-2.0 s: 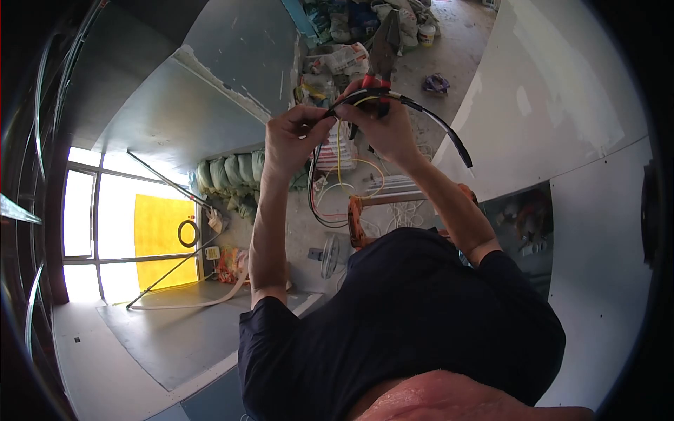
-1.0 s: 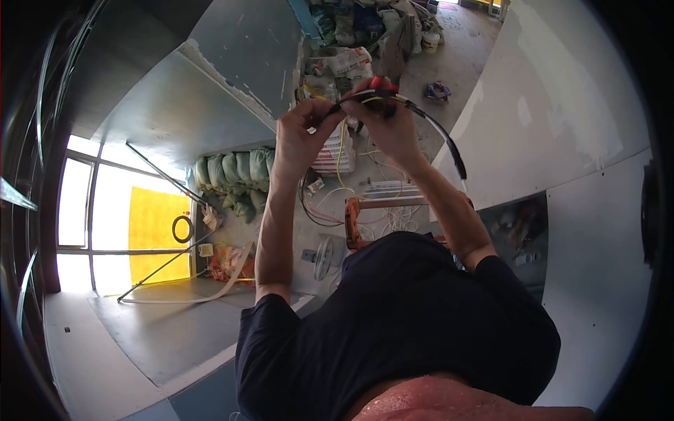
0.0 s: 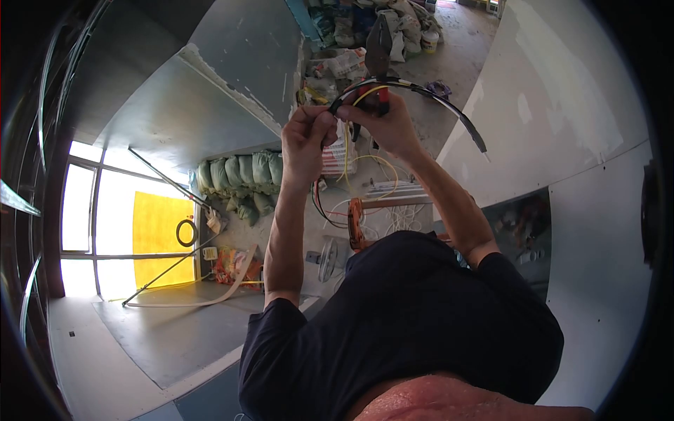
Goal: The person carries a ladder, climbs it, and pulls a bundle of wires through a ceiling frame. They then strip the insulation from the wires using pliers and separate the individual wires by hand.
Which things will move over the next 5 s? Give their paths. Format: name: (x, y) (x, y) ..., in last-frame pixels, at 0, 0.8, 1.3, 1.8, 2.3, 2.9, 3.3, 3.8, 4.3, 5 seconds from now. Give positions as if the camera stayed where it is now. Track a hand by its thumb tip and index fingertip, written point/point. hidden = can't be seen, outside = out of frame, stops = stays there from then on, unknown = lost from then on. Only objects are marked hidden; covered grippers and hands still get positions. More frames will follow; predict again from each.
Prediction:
red-handled pliers: (377, 71) (379, 78) (375, 79) (379, 80) (382, 77) (382, 77) (386, 77) (386, 81) (391, 82) (400, 84)
taped bundle of multicolored wires: (359, 84) (361, 91) (360, 92) (361, 94) (363, 89) (365, 88) (365, 88) (366, 92) (369, 92) (380, 97)
red wire: (318, 193) (323, 192) (324, 191) (324, 192) (330, 188) (333, 188) stops
right hand: (344, 111)/(346, 102) (347, 115)/(349, 109) (348, 115)/(349, 109) (348, 115)/(347, 109) (348, 113)/(350, 106) (350, 112)/(353, 104) (350, 114)/(353, 107) (354, 116)/(355, 105) (357, 116)/(359, 112) (368, 114)/(364, 102)

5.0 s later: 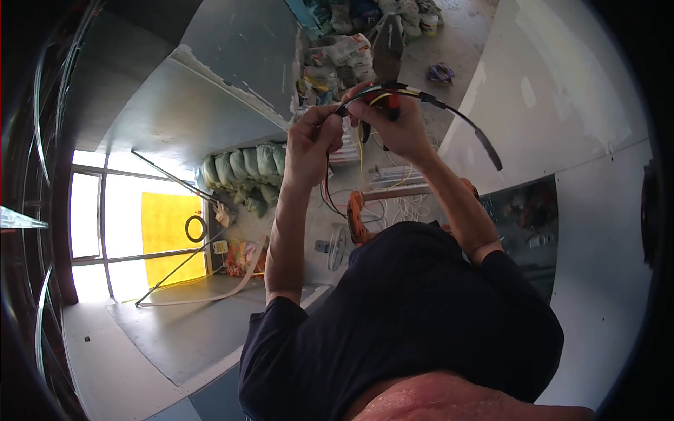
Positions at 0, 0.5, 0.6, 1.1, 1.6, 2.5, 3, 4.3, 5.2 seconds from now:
red-handled pliers: (385, 76) (390, 69) (393, 68) (399, 59) (390, 69) (397, 82) (398, 85) (388, 80) outside
taped bundle of multicolored wires: (365, 92) (371, 90) (374, 87) (374, 76) (366, 90) (380, 105) (381, 107) (382, 97) (259, 27)
red wire: (326, 188) (332, 193) (332, 191) hidden hidden (337, 196) (332, 200) (341, 185) (277, 172)
left hand: (333, 119)/(340, 111) (339, 129)/(344, 119) (346, 125)/(346, 115) (357, 128)/(351, 117) (353, 133)/(345, 124) (352, 138)/(357, 135) (351, 139)/(357, 131) (350, 118)/(362, 121) (251, 76)/(282, 78)
right hand: (353, 111)/(349, 98) (360, 111)/(354, 100) (362, 108)/(356, 98) (367, 90)/(361, 79) (358, 104)/(353, 92) (375, 116)/(368, 114) (374, 120)/(368, 112) (365, 114)/(360, 104) (263, 54)/(256, 38)

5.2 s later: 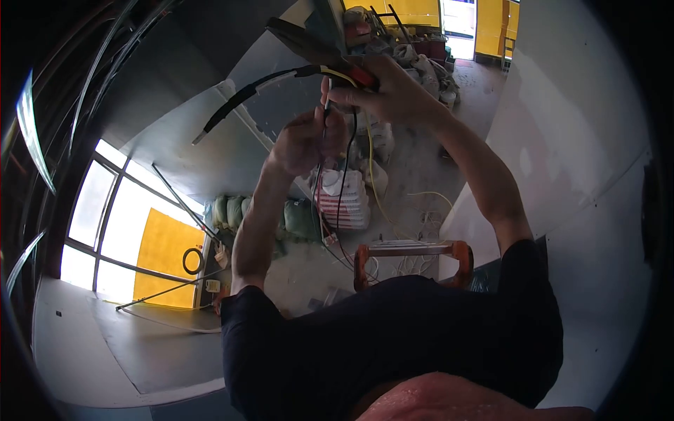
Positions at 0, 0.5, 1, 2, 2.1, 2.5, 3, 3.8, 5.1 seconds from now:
red-handled pliers: (332, 59) (291, 52) (291, 57) (311, 59) (313, 60) (321, 78) (328, 89) (332, 93) (354, 97)
taped bundle of multicolored wires: (331, 79) (307, 66) (307, 73) (326, 80) (328, 80) (336, 93) (339, 104) (336, 108) (355, 113)
red wire: (319, 184) (320, 153) (320, 123) (347, 160) (347, 161) (356, 162) (356, 167) (344, 160) (355, 202)
left hand: (315, 112)/(335, 120) (322, 91)/(310, 91) (316, 98)/(320, 96) (338, 109)/(342, 105) (340, 110)/(342, 106) (344, 118)/(347, 116) (350, 128)/(350, 123) (346, 131)/(348, 127) (363, 151)/(360, 146)
right hand: (333, 97)/(328, 86) (300, 72)/(309, 65) (300, 81)/(311, 68) (318, 88)/(335, 79) (322, 90)/(338, 78) (328, 101)/(341, 88) (330, 112)/(344, 101) (337, 117)/(342, 107) (350, 125)/(357, 123)

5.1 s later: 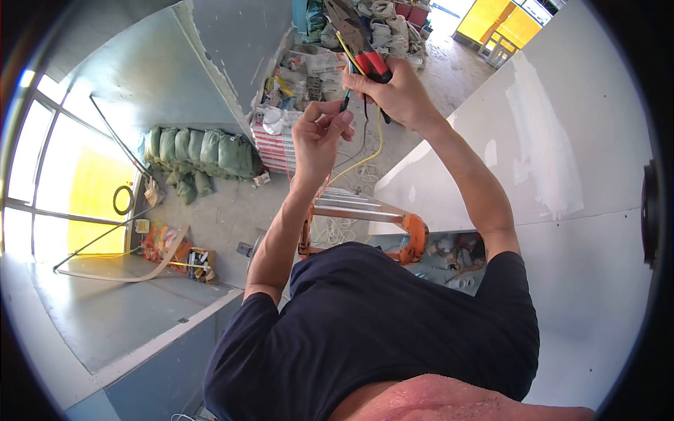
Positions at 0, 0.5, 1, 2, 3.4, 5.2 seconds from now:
red-handled pliers: (360, 47) (349, 46) (356, 53) (371, 73) (399, 78) (396, 105)
taped bundle of multicolored wires: (353, 67) (344, 67) (349, 74) (355, 89) (379, 85) (374, 112)
red wire: (329, 177) (327, 180) (325, 184) (314, 194) (343, 139) (282, 174)
left hand: (350, 115)/(345, 108) (327, 99)/(334, 107) (324, 104)/(341, 119) (323, 130)/(315, 139) (336, 150)/(334, 143) (277, 189)/(281, 192)
right hand: (346, 81)/(351, 79) (339, 76)/(342, 74) (344, 89)/(345, 86) (353, 74)/(343, 81) (383, 85)/(370, 90) (377, 97)/(376, 101)

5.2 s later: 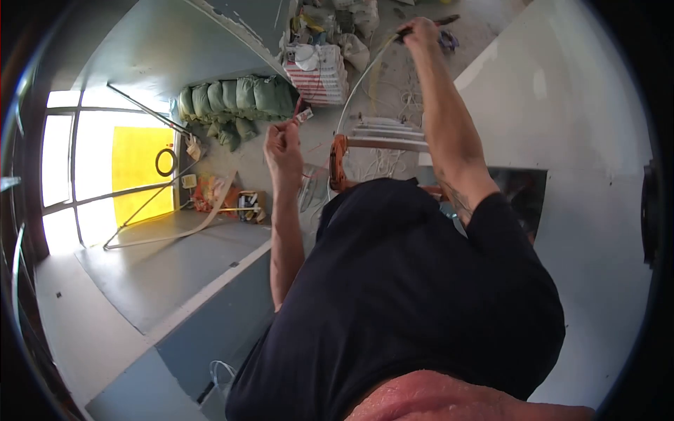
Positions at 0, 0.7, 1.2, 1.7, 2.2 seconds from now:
red-handled pliers: (427, 26) (498, 11) (522, 23) (517, 12) outside
taped bundle of multicolored wires: (402, 35) (478, 5) (495, 16) (487, 10) outside
red wire: (296, 109) (198, 92) (168, 177) (181, 154) (208, 114)
left hand: (293, 126)/(298, 128) (107, 108)/(103, 101) (73, 198)/(65, 193) (86, 165)/(86, 159) (177, 69)/(178, 57)
right hand: (403, 19)/(402, 22) outside (514, 11)/(508, 12) outside outside

